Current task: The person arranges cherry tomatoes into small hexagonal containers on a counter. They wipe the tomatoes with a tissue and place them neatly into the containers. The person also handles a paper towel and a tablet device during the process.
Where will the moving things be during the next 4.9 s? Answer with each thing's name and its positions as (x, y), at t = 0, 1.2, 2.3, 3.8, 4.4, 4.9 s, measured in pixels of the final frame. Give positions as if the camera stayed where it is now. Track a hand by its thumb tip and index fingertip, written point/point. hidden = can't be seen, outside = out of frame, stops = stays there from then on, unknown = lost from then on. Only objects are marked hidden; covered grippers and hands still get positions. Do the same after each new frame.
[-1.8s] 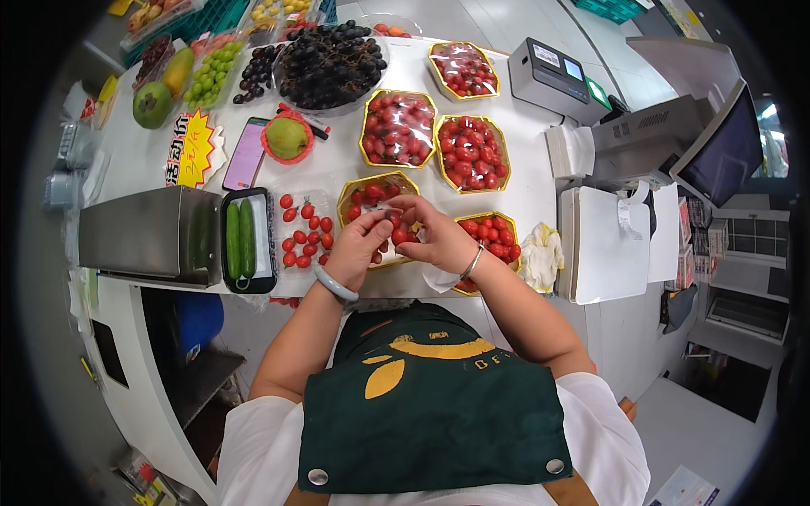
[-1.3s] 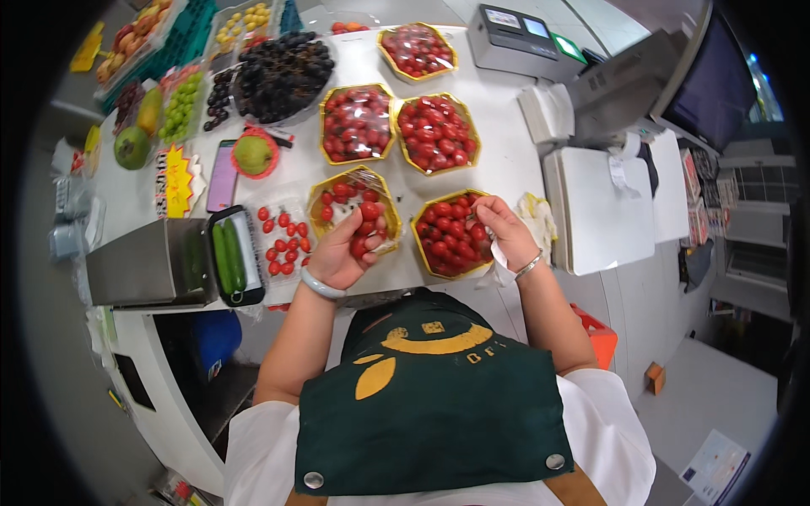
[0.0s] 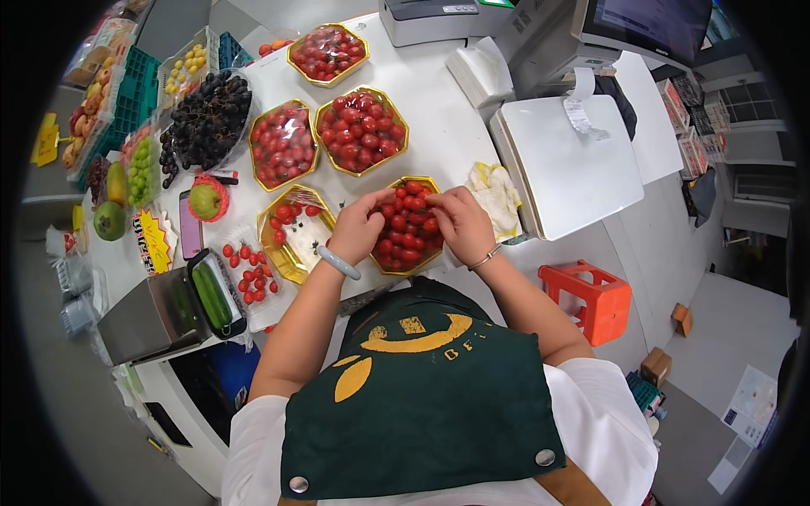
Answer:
crumpled white tissue: hidden (433, 277) (422, 271) (446, 287) hidden hidden
left hand: (380, 214)/(390, 192) (384, 232)/(379, 192) (333, 236)/(338, 226) (397, 254)/(399, 248) (308, 216)/(300, 198) (314, 214)/(298, 202)
right hand: (434, 213)/(431, 201) (402, 233)/(395, 220) (384, 233)/(379, 216) (422, 246)/(420, 234) (444, 224)/(443, 210) (452, 216)/(454, 203)

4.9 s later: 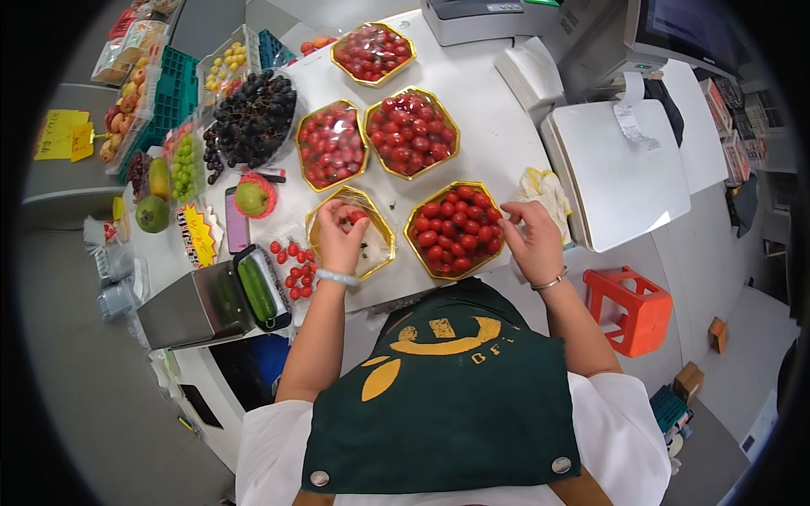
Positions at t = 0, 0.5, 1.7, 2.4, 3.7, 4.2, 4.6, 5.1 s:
crumpled white tissue: hidden hidden hidden (504, 311) hidden hidden (440, 302) (363, 236)
handful of cherry tomatoes: hidden hidden hidden (329, 223) (329, 223) (335, 219) (345, 208) (324, 235)
left hand: (364, 214)/(347, 202) (405, 249)/(413, 259) (403, 242)/(407, 236) (429, 259)/(441, 247) (332, 236)/(330, 223) (336, 232)/(337, 223) (358, 221)/(359, 218) (368, 224)/(364, 215)
right hand: (503, 222)/(505, 210) (423, 268)/(424, 246) (407, 254)/(395, 234) (485, 256)/(489, 252) (490, 260)/(495, 243) (457, 272)/(450, 257) (389, 259)/(389, 250) (316, 216)/(315, 201)

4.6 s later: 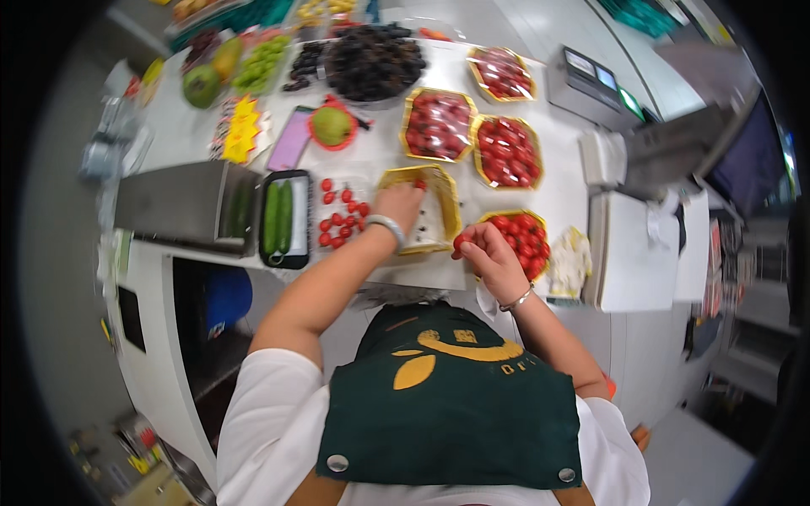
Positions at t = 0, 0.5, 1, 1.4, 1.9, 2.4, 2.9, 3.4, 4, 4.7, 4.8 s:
crumpled white tissue: (487, 300) (435, 216) (477, 213) (566, 268) (534, 298) (527, 233) (544, 217) (587, 235) (501, 224) (518, 245) (529, 235)
handful of cherry tomatoes: (418, 185) (395, 198) (367, 214) (417, 219) (491, 229) hidden hidden hidden hidden hidden hidden
red cherry tomato: hidden hidden hidden hidden hidden hidden hidden (334, 218) (388, 222) (476, 231) (497, 233)
left hand: (411, 203)/(410, 201) (430, 209)/(426, 200) (371, 193)/(383, 195) (401, 207)/(398, 208) (469, 214)/(478, 222) (505, 227)/(514, 226) (532, 228)/(537, 221) (347, 213)/(340, 200) (470, 190)/(493, 165) (486, 192)/(503, 179) (487, 193)/(513, 192)
right hand: (459, 245)/(457, 238) (398, 176)/(400, 163) (425, 196)/(422, 189) (570, 214)/(562, 213) (511, 253)/(521, 234) (528, 213)/(536, 190) (556, 220)/(521, 211) (592, 233)/(580, 223) (503, 239)/(500, 228) (516, 258)/(522, 227) (535, 241)/(529, 219)

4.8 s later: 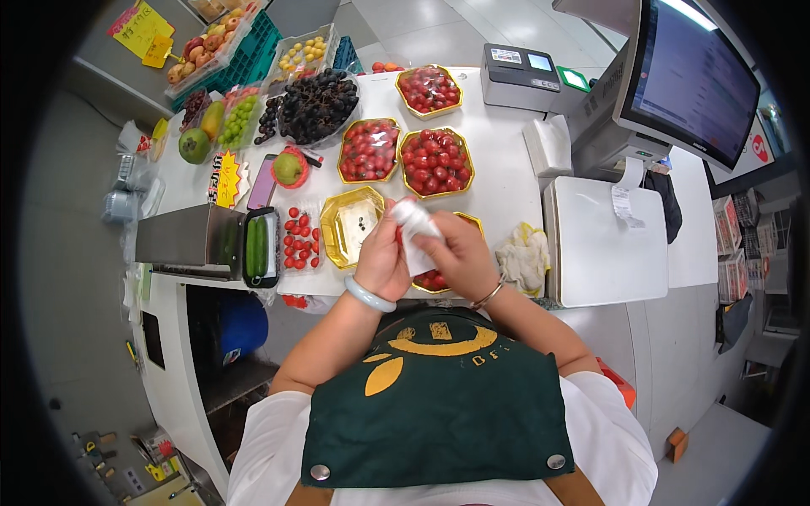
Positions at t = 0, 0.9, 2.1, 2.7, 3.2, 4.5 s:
gold octagonal tray with paper lining: (354, 226) (354, 226) (354, 226) (354, 226) (364, 234) (177, 309)
crumpled white tissue: (415, 230) (453, 193) (512, 213) hidden hidden hidden
stained white liner pad with stems: (358, 226) (358, 226) (358, 226) (358, 226) (371, 236) (178, 307)
left hand: (380, 200)/(414, 195) (394, 195)/(421, 199) (302, 230)/(304, 227) (329, 237)/(320, 220) (339, 242)/(320, 212) (177, 321)/(178, 310)
right hand: (421, 235)/(416, 216) (446, 197)/(434, 198) (505, 224)/(500, 228) (479, 215)/(463, 196) (379, 195)/(376, 190) (199, 316)/(198, 317)

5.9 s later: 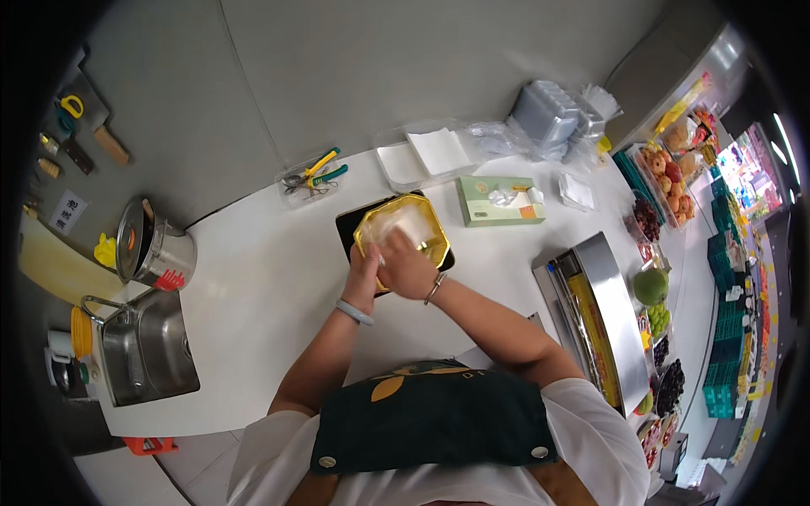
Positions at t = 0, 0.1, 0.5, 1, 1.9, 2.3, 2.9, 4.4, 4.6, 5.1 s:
gold octagonal tray with paper lining: (401, 238) (384, 236) (348, 230) (384, 268) (368, 242) (545, 327) (561, 462) (608, 468) (602, 472) (603, 474)
open gold tray of cherry tomatoes: (615, 496) (615, 496) (615, 496) (615, 496) (615, 496) (615, 496) (615, 496) (627, 487) (634, 479) (649, 475)
stained white liner pad with stems: (402, 230) (381, 240) (371, 240) hidden hidden hidden hidden hidden hidden hidden
clean white liner pad: hidden hidden hidden hidden (599, 175) (556, 326) (581, 480) (610, 468) (603, 471) (602, 476)
left hand: (369, 243)/(371, 236) (350, 237)/(354, 230) (312, 245)/(297, 216) (339, 266)/(346, 239) (360, 259)/(330, 228) (518, 316)/(509, 287) (545, 447)/(564, 430) (611, 456)/(616, 442) (612, 452)/(615, 444) (613, 459)/(612, 455)
right hand: (380, 268)/(378, 244) (372, 285)/(362, 265) (383, 269)/(370, 262) (478, 200)/(475, 191) (591, 182)/(585, 185) (527, 344)/(531, 338) (554, 479)/(576, 472) (609, 499)/(608, 501) (620, 491)/(619, 492) (639, 468)/(642, 465)

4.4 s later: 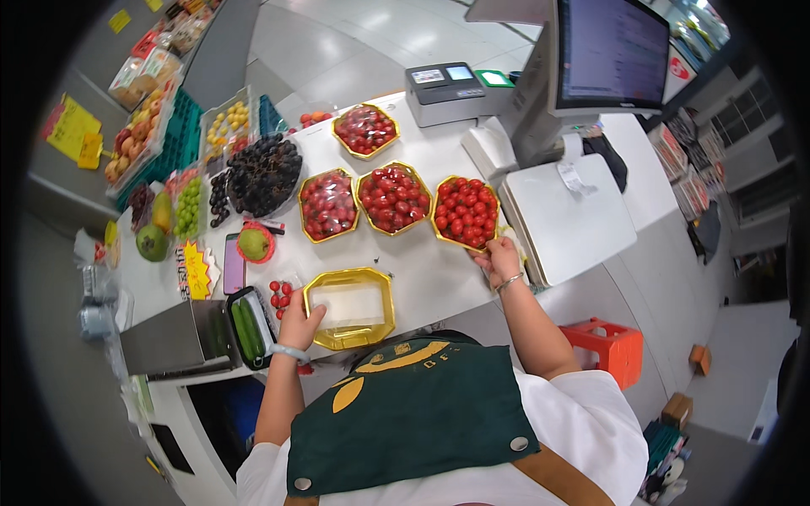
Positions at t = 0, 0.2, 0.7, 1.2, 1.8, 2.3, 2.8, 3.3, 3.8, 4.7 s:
gold octagonal tray with paper lining: (349, 307) (364, 308) (379, 296) (398, 297) (398, 297) (393, 299) (366, 297) stops
open gold tray of cherry tomatoes: (464, 213) (463, 187) (450, 169) stops
film-wrapped gold tray of cherry tomatoes: (394, 197) (394, 197) (394, 197) (395, 196) (400, 199) (413, 219) (429, 239) (432, 237) (443, 240) (443, 240)
clean white liner pad: (349, 305) (363, 307) (382, 299) (399, 302) (399, 302) (396, 305) (371, 298) stops
left hand: (323, 307)/(311, 288) (335, 288)/(331, 273) (371, 264)/(370, 259) (387, 234)/(381, 235) (391, 234)/(389, 237) (397, 265)/(391, 262) (382, 252)/(384, 243) (396, 251)/(394, 250) (405, 257)/(402, 257) (393, 226)/(385, 226)
right hand: (487, 241)/(492, 239) (488, 208)/(490, 209) (409, 206)/(409, 195) (375, 204)/(376, 189) (369, 199)/(380, 191) (388, 224)/(398, 218) (411, 263)/(415, 255) (431, 270)/(428, 266) (471, 287)/(481, 283) (432, 244)/(434, 232)

